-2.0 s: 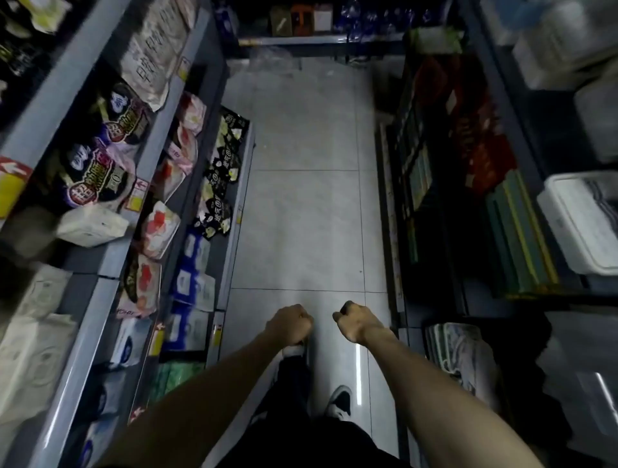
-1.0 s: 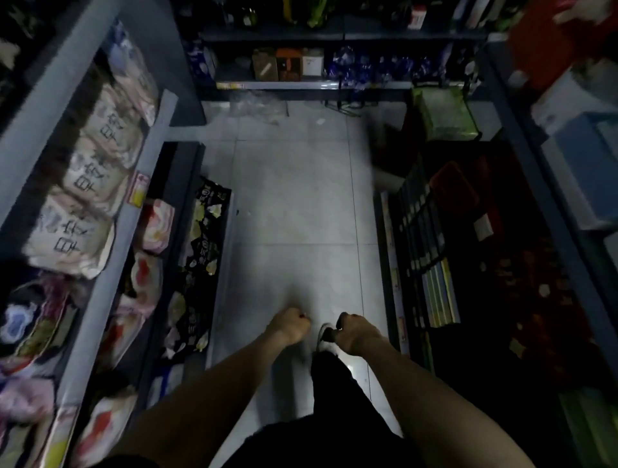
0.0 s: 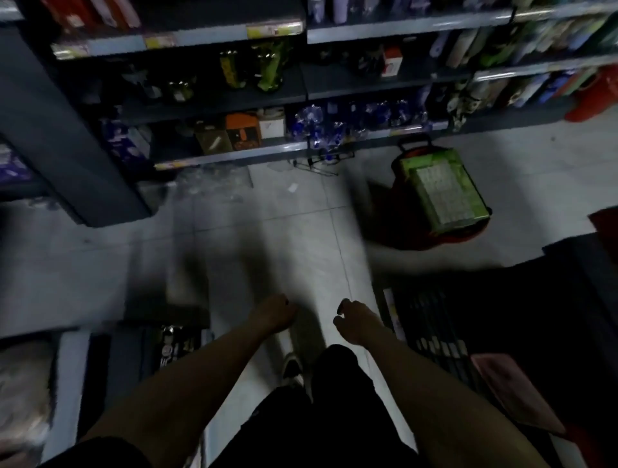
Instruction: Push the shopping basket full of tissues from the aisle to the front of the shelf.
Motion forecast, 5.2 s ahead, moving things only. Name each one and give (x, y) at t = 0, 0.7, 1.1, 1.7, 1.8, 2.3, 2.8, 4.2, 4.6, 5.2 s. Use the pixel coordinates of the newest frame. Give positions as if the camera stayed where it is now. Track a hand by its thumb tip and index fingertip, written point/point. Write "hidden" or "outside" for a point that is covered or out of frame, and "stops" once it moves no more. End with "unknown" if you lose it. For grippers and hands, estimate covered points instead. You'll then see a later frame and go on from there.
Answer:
red shopping basket: (439, 199) (439, 199) (439, 199) (439, 199) (439, 199) (437, 192) (426, 199) (429, 158) (398, 187) (342, 241)
left hand: (292, 307)/(282, 320) (364, 148)/(355, 156) (393, 119)/(386, 127) (447, 131)/(447, 132) (449, 133)/(445, 137) (440, 148)/(424, 148) (428, 152)/(412, 155) (449, 100)/(431, 102) unknown
right hand: (337, 318)/(343, 314) (375, 177)/(379, 187) (409, 144)/(408, 157) (469, 182)/(462, 181) (473, 188)/(463, 192) (479, 219)/(474, 238) (467, 227)/(457, 247) (472, 197)/(444, 225) unknown

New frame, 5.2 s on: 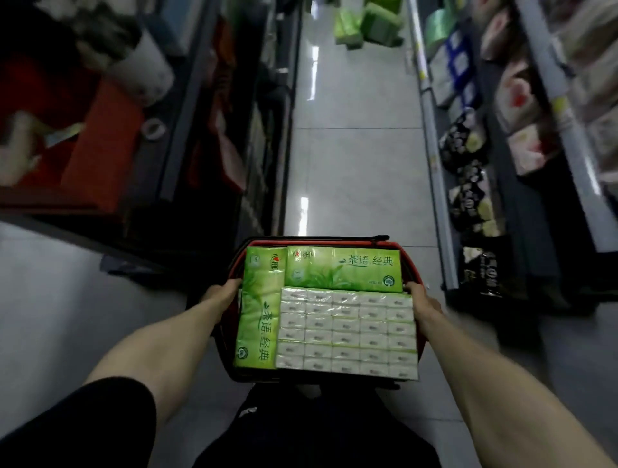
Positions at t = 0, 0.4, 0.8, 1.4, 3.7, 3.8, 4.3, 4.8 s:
red shopping basket: (322, 311) (372, 271) (362, 205) (361, 120) outside outside outside outside
left hand: (243, 280)/(237, 298) (302, 218)/(283, 235) (294, 163)/(278, 185) (300, 86)/(284, 114) outside outside outside outside
right hand: (404, 289)/(409, 310) (454, 265)/(451, 284) (435, 191)/(434, 219) (426, 102)/(427, 131) outside outside outside unknown

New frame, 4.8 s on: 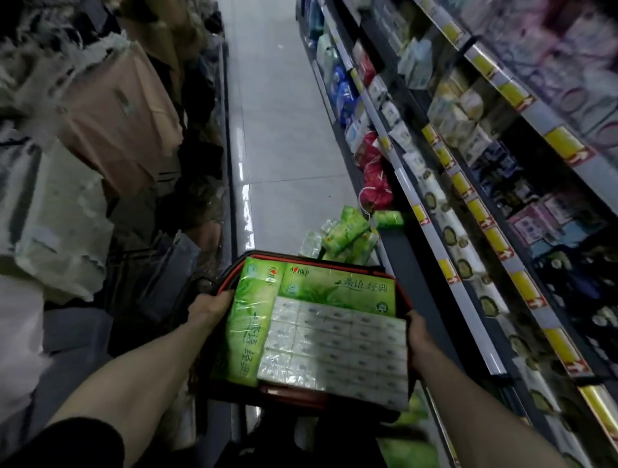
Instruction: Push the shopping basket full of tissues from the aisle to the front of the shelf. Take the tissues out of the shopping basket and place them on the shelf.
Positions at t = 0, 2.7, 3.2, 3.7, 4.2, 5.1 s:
red shopping basket: (309, 334) hidden hidden (380, 314) stops

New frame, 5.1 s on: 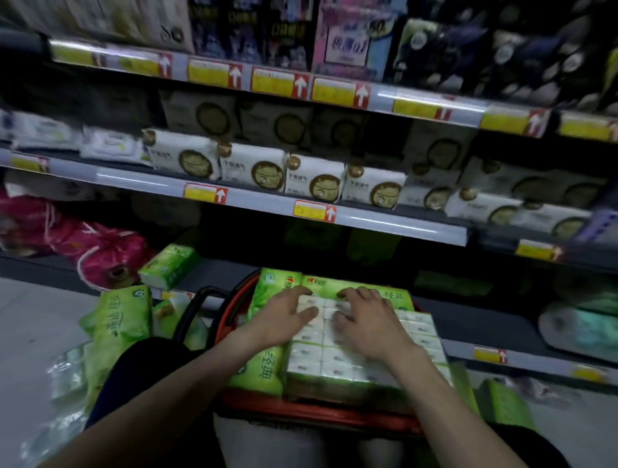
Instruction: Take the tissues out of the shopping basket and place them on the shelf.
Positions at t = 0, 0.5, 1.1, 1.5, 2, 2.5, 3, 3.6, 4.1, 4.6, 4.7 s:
large white-topped tissue multipack: (365, 352) (365, 352) (365, 352) (351, 363) (343, 363) (356, 343) (382, 316) (463, 317) (481, 314) (463, 314) (462, 311)
left hand: (318, 308)/(312, 291) (287, 293)/(284, 287) (259, 298)/(246, 298) (253, 303)/(238, 302) (301, 318)/(286, 352) (309, 316)/(312, 317) (333, 281)/(338, 300) (447, 279)/(430, 287) (464, 279)/(459, 285) (438, 292)/(438, 302) (434, 294)/(439, 292)
right hand: (337, 311)/(341, 296) (408, 314)/(423, 313) (415, 312)/(398, 325) (404, 315)/(396, 318) (395, 326)/(394, 346) (424, 312)/(420, 337) (446, 300)/(433, 297) (530, 305)/(518, 342) (495, 289)/(497, 327) (473, 296)/(490, 329) (472, 297)/(486, 325)

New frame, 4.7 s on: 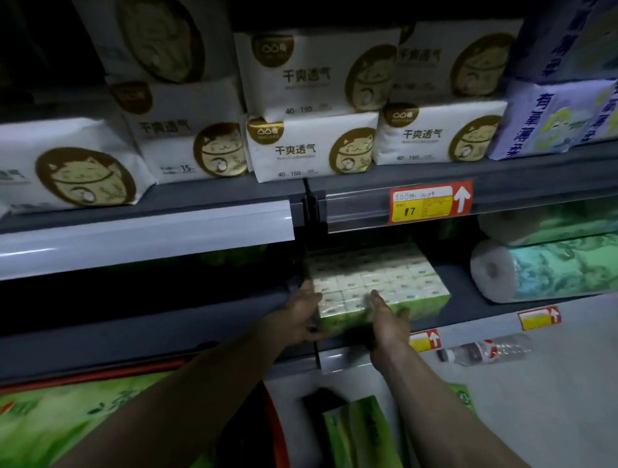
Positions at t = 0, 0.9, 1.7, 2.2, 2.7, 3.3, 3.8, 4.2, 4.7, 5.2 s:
left hand: (319, 293)/(327, 287) (239, 325)/(251, 313) outside outside outside outside outside outside outside outside
right hand: (372, 281)/(404, 307) (256, 317)/(260, 327) outside outside outside outside outside outside outside outside

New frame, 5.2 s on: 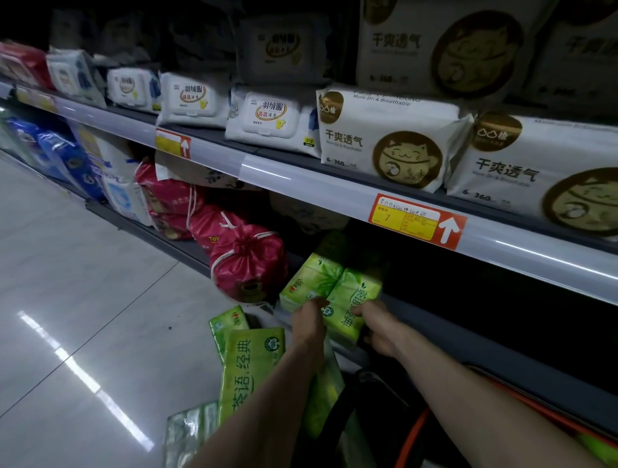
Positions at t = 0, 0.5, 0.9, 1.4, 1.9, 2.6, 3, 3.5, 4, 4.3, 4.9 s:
long green tissue pack: outside outside outside outside outside outside outside outside outside outside (344, 314)
left hand: (323, 306)/(330, 303) (334, 286)/(334, 292) (494, 384)/(497, 409) outside outside outside outside outside outside outside (326, 311)/(321, 315)
right hand: (349, 314)/(348, 309) (381, 304)/(374, 306) (512, 449)/(487, 438) outside outside outside outside outside outside outside (342, 340)/(349, 326)

